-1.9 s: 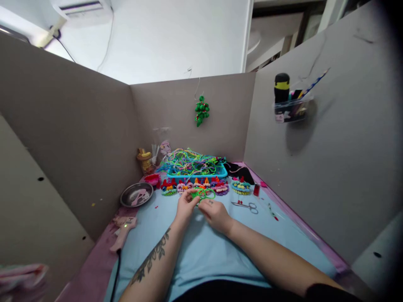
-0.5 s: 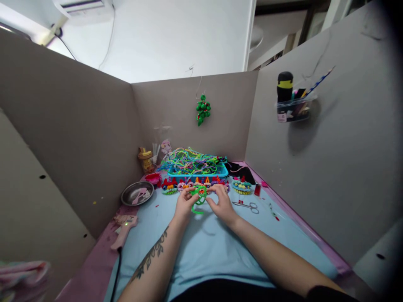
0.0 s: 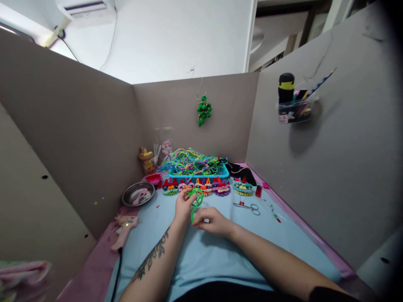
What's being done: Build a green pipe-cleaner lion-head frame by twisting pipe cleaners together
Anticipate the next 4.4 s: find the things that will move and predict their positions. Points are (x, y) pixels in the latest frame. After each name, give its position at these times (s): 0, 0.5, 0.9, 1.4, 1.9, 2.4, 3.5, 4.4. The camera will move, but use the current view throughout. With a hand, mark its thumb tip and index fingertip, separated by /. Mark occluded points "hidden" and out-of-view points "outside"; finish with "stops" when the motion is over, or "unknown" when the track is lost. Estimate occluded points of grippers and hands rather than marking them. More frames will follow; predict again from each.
green looped pipe-cleaner frame: (196, 199) (201, 198) (202, 197) (204, 196) (206, 198) (207, 201) (206, 203) (207, 196)
left hand: (197, 194)/(193, 190) (202, 197)/(196, 190) (203, 199)/(197, 189) (204, 199)/(199, 192) (204, 200)/(200, 194) (204, 200)/(202, 193) (209, 206)/(203, 198) (204, 201)/(206, 203)
right hand: (197, 225)/(194, 227) (207, 198)/(205, 196) (208, 199)/(203, 196) (209, 199)/(204, 198) (209, 200)/(206, 201) (207, 200)/(210, 203) (208, 197)/(210, 201) (210, 192)/(210, 196)

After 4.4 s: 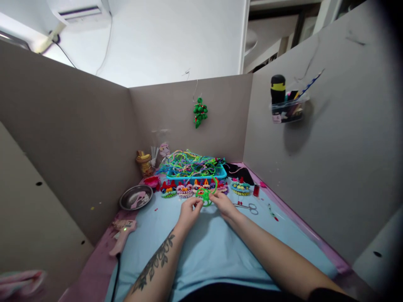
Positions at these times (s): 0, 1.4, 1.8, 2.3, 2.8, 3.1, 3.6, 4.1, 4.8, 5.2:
green looped pipe-cleaner frame: (205, 198) (202, 199) (200, 208) (204, 199) (202, 198) (204, 198) (202, 199) (201, 199) (199, 199) (201, 202)
left hand: (202, 203)/(204, 205) (193, 196)/(190, 190) (193, 195)/(194, 192) (192, 193)/(191, 193) (203, 201)/(201, 192) (204, 202)/(203, 193) (204, 202)/(200, 192) (199, 200)/(198, 191) (198, 199)/(196, 191) (201, 202)/(200, 193)
right hand: (208, 194)/(208, 198) (208, 196)/(204, 194) (207, 204)/(204, 204) (207, 197)/(209, 200) (205, 197)/(204, 199) (206, 197)/(206, 200) (205, 196)/(210, 202) (213, 193)/(211, 188) (216, 188)/(218, 189) (216, 194)/(212, 194)

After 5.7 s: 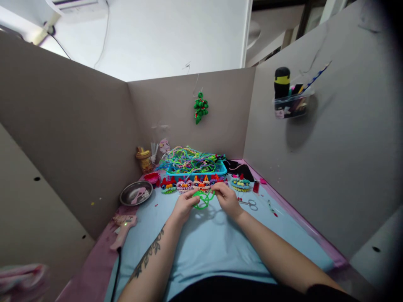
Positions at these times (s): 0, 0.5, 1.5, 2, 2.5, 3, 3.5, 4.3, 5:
left hand: (201, 198)/(200, 189) (199, 196)/(197, 186) (196, 193)/(193, 184) (196, 194)/(192, 184) (200, 195)/(196, 186) (200, 197)/(200, 188) (203, 198)/(201, 189) (200, 196)/(197, 187) (200, 197)/(197, 187)
right hand: (216, 191)/(211, 192) (204, 198)/(203, 194) (206, 198)/(207, 186) (199, 215)/(198, 218) (206, 195)/(204, 191) (206, 194)/(205, 195) (205, 195)/(205, 193) (204, 198)/(200, 194) (202, 197)/(200, 196)

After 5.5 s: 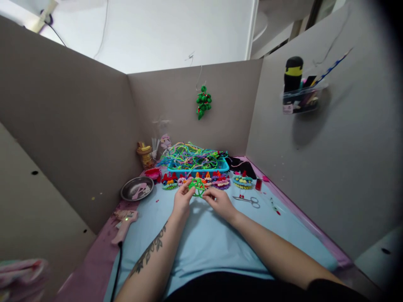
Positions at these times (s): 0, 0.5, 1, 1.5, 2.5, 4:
green looped pipe-cleaner frame: (198, 187) (196, 189) (199, 189) (200, 191) (206, 196) (201, 190)
left hand: (195, 188)/(191, 180) (195, 188)/(191, 180) (198, 189)/(192, 181) (204, 194)/(199, 182) (208, 200)/(204, 184) (205, 195)/(196, 182)
right hand: (204, 198)/(202, 198) (208, 199)/(202, 205) (205, 192)/(205, 190) (204, 197)/(207, 205) (210, 193)/(210, 195) (207, 191)/(207, 194)

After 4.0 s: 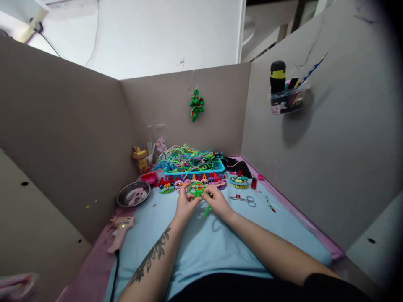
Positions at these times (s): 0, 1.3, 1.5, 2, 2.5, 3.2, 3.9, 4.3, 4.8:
green looped pipe-cleaner frame: (198, 192) (198, 196) (194, 194) (186, 188) (196, 195) (200, 201) (197, 194) (197, 191) (193, 194)
left hand: (202, 197)/(192, 184) (202, 199)/(196, 187) (194, 193)/(187, 184) (189, 191)/(182, 183) (199, 196)/(193, 189) (201, 201)/(198, 192) (199, 195)/(192, 188) (197, 193)/(190, 187) (194, 191)/(187, 186)
right hand: (203, 194)/(204, 196) (203, 194)/(204, 199) (207, 187)/(205, 188) (201, 201)/(204, 203) (213, 187)/(210, 186) (212, 193)/(206, 193) (197, 210)/(197, 188) (203, 195)/(200, 185) (197, 225)/(202, 227)

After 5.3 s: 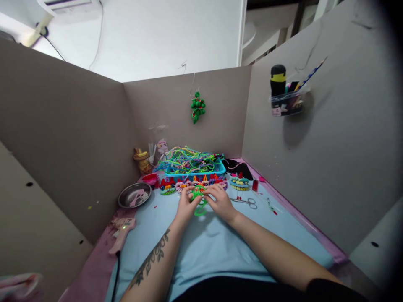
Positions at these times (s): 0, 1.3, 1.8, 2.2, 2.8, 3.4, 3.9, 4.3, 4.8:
left hand: (201, 197)/(194, 190) (201, 200)/(197, 189) (201, 198)/(193, 190) (207, 205)/(201, 192) (201, 201)/(195, 185) (196, 195)/(192, 187) (200, 197)/(196, 190) stops
right hand: (205, 195)/(202, 194) (205, 198)/(202, 201) (201, 203)/(201, 206) (206, 194)/(207, 199) (203, 199)/(206, 201) (206, 192)/(208, 195) (203, 194)/(205, 197) (203, 194)/(206, 199) (203, 199)/(206, 201)

